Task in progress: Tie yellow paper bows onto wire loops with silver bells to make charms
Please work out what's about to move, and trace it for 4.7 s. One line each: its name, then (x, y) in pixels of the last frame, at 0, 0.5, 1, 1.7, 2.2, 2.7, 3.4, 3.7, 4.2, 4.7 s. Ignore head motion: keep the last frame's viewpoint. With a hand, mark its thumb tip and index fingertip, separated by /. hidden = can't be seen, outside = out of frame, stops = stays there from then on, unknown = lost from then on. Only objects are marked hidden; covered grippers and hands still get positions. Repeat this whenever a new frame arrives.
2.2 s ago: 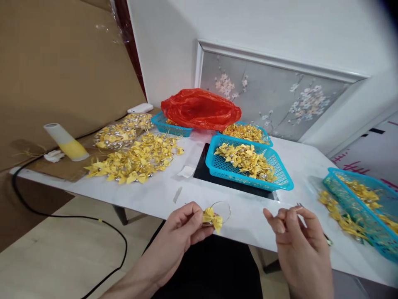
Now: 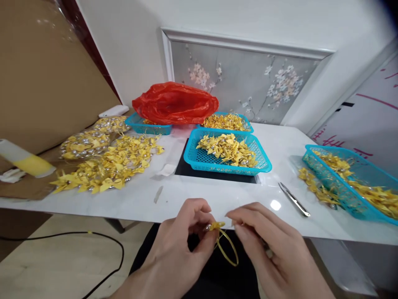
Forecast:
yellow bow charm with wire loop and silver bell: (216, 228) (213, 233) (215, 231) (196, 215) (179, 203) (211, 212) (220, 208) (218, 209) (211, 206) (207, 211)
metal thread snips: (295, 200) (295, 200) (295, 200) (295, 200) (295, 200) (295, 200) (287, 194) (252, 240) (230, 220) (227, 217)
needle with yellow thread: (228, 229) (219, 213) (223, 209) hidden hidden hidden hidden (244, 260) (226, 231) (222, 236)
left hand: (214, 228)/(210, 217) (214, 235)/(212, 215) (211, 233)/(209, 219) (201, 214)/(188, 209) (184, 200)/(168, 202) (209, 212)/(210, 209) (220, 211)/(224, 199) (215, 213)/(221, 202) (204, 214)/(214, 204) (204, 215)/(210, 206)
right hand: (240, 229)/(226, 226) (229, 231)/(211, 236) (227, 228)/(212, 231) unknown

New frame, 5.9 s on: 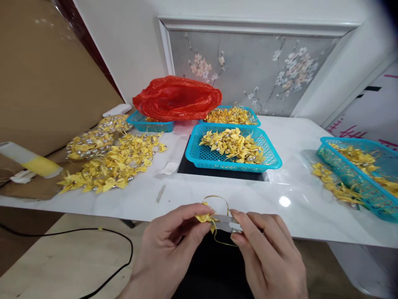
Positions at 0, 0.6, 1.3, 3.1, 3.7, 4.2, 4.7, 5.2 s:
yellow bow charm with wire loop and silver bell: (208, 217) (210, 219) (206, 210) (138, 161) (158, 140) hidden hidden hidden
metal thread snips: (228, 224) (227, 224) (222, 215) hidden (220, 174) (281, 167) (283, 178) (283, 178)
left hand: (208, 222)/(214, 212) (213, 224)/(216, 213) (211, 215)/(211, 203) (140, 155)/(143, 151) (158, 143)/(162, 140) (200, 150)/(207, 145) (214, 169)/(223, 160) (224, 183)/(219, 202)
right hand: (239, 230)/(232, 215) (238, 230)/(229, 218) (232, 220)/(224, 207) unknown

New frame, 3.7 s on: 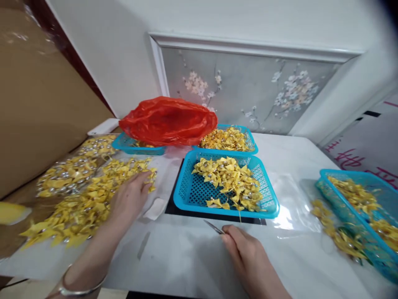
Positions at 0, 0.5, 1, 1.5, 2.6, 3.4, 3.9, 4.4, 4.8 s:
metal thread snips: (218, 230) (284, 210) (286, 223) (286, 223) (279, 240) (261, 241) stops
small white paper piece: (155, 208) (155, 208) (155, 208) (155, 208) (155, 208) (155, 208) (146, 215) (153, 208) (130, 237)
left hand: (149, 180)/(154, 174) (196, 208)/(203, 200) (212, 233)/(222, 226) (223, 269)/(217, 294) (217, 219)/(215, 207) (176, 255)/(194, 238) (159, 221)/(162, 212) (155, 213)/(161, 220) (176, 241)/(187, 233)
right hand: (224, 233)/(218, 237) (293, 222)/(287, 216) (313, 237)/(306, 220) (234, 262)/(221, 236) (294, 250)/(288, 253) (167, 283)/(155, 287) unknown

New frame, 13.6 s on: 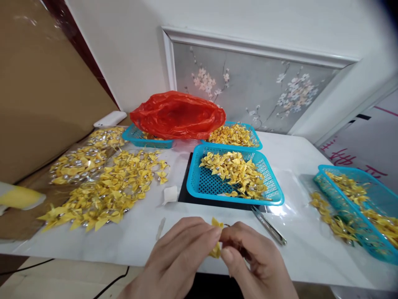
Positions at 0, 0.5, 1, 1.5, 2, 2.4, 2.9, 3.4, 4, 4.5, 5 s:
yellow bow charm with wire loop and silver bell: (217, 238) (223, 245) (227, 243) (228, 250) (228, 250) (231, 249) (237, 251) (235, 249) (230, 244) (232, 243) (232, 248)
left hand: (198, 247)/(219, 236) (207, 233)/(213, 210) (227, 243)/(223, 237) (236, 263)/(231, 241) (234, 260)/(230, 226) (241, 265)/(233, 244) (234, 246)/(233, 252) (229, 250)/(233, 254) (233, 257)/(226, 257) (223, 245)/(222, 229) (229, 245)/(228, 228)
right hand: (221, 248)/(213, 247) (233, 243)/(227, 261) (246, 247)/(239, 241) (240, 248)/(237, 264) (239, 252)/(237, 266) (244, 244)/(246, 267) (243, 241)/(244, 265) (240, 249)/(240, 269) (239, 250)/(237, 267) (243, 247)/(241, 264) (242, 248)/(238, 267)

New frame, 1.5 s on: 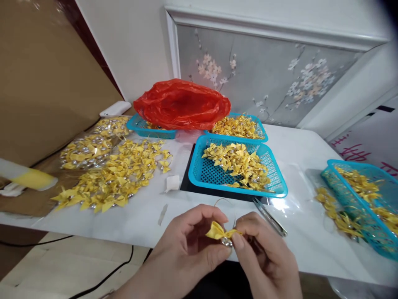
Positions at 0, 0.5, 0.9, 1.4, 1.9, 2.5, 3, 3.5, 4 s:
yellow bow charm with wire loop and silver bell: (223, 233) (224, 233) (227, 233) (232, 235) (231, 233) (227, 229) (228, 227) (228, 232) (228, 232)
left hand: (231, 246)/(227, 226) (230, 243)/(227, 212) (236, 249)/(229, 229) (230, 230)/(229, 236) (225, 233)/(228, 237) (229, 240)/(222, 240) (219, 228)/(219, 214) (225, 229)/(224, 213) (230, 244)/(230, 240)
right hand: (236, 233)/(232, 247) (235, 237)/(232, 250) (240, 229)/(241, 250) (240, 227)/(239, 249) (236, 234)/(235, 252) (235, 235)/(232, 250) (239, 232)/(236, 248) (238, 233)/(233, 250) (236, 232)/(234, 251)

